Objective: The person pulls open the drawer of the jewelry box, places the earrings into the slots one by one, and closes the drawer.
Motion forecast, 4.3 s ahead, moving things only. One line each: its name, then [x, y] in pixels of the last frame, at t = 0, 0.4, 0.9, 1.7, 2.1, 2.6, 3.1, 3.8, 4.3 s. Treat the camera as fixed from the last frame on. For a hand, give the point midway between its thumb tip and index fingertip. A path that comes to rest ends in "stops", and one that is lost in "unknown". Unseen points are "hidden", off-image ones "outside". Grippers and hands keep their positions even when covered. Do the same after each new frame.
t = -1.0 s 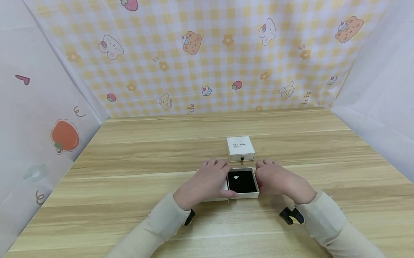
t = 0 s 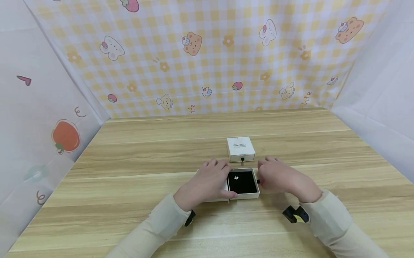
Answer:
left hand: [233, 183] [233, 183] [234, 178] [235, 169] stops
right hand: [265, 188] [265, 184] [257, 176] [238, 170] [237, 170] [237, 168] [240, 170] [237, 173] [237, 172]

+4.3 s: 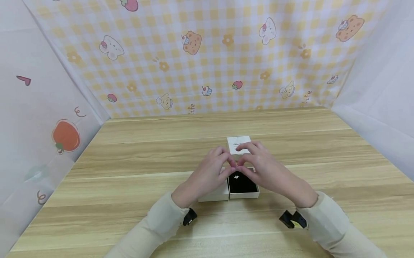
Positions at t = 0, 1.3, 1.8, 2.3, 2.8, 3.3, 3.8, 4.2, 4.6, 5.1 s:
small silver-white earring: [237, 168] [236, 167] [235, 167] [235, 167] [237, 171] [239, 180] [238, 185] stops
left hand: [233, 170] [232, 172] [231, 171] [231, 170] [233, 178] [232, 182] stops
right hand: [237, 171] [237, 167] [236, 168] [237, 168] [240, 172] [241, 181] [240, 185] [240, 187] [240, 188] [241, 185]

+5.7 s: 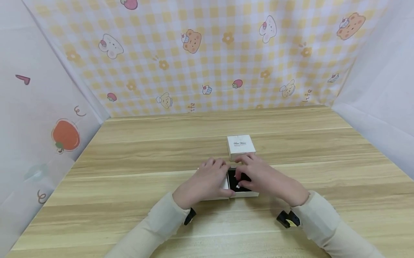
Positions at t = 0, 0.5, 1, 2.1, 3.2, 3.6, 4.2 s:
right hand: [237, 183] [236, 183] [239, 175] [244, 181] [241, 184] [239, 184] [237, 184]

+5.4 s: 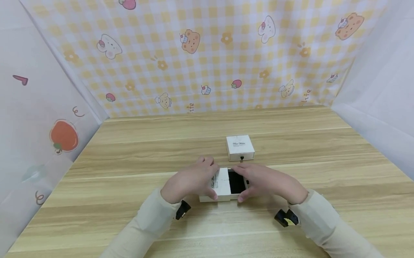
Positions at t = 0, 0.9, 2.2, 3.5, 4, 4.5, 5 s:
white jewelry box with sliding drawer: [223, 184] [220, 184] [219, 184] [218, 184] stops

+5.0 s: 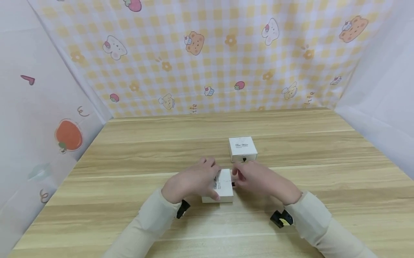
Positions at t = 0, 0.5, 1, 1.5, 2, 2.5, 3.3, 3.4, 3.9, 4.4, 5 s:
white jewelry box with sliding drawer: [217, 185] [218, 186] [220, 185] [220, 182] [221, 182] [220, 181] [220, 174] [220, 173] [218, 166] [217, 158] [216, 153]
left hand: [218, 188] [220, 186] [219, 185] [220, 186] [222, 189] [220, 189] [219, 177] [219, 176] [217, 168] [214, 159] [212, 154]
right hand: [233, 180] [230, 179] [229, 182] [232, 184] [233, 184] [232, 184] [230, 180] [230, 180] [225, 174] [223, 166] [227, 163]

